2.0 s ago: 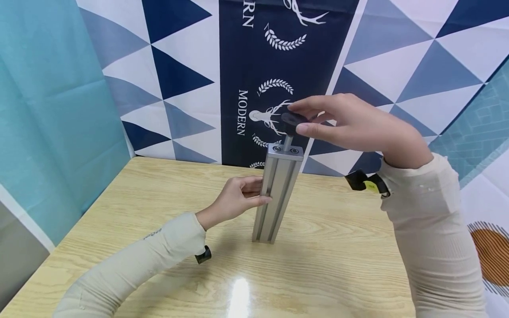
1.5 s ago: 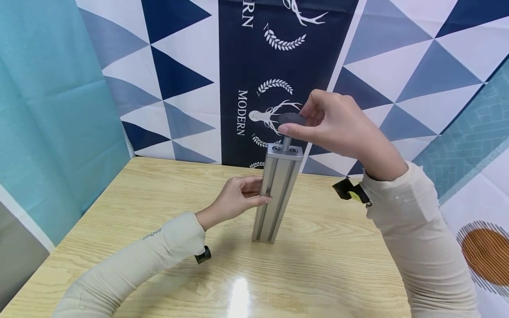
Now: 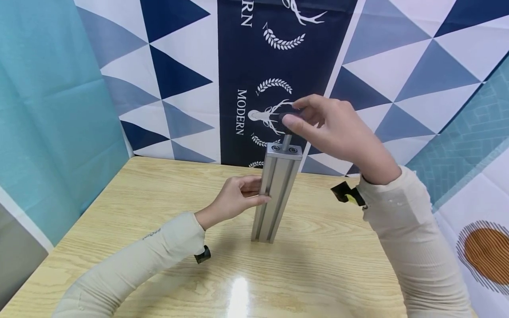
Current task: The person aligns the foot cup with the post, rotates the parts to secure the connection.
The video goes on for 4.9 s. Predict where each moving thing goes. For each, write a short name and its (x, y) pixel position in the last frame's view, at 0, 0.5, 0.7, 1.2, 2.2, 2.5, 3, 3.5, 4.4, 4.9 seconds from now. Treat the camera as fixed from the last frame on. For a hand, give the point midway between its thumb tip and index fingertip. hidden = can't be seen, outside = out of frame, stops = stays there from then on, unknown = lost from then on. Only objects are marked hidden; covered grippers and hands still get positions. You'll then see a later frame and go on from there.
right hand: (297, 114) (297, 121) (301, 124) (295, 118) (299, 122) (297, 110) (297, 122) stops

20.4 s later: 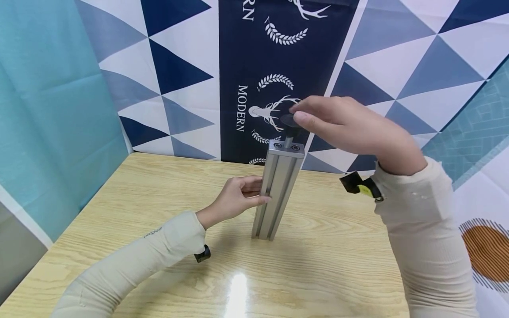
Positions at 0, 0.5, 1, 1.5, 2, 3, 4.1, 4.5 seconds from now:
right hand: (300, 118) (299, 126) (306, 115) (294, 121) (298, 123) (300, 126) (296, 133) (297, 117)

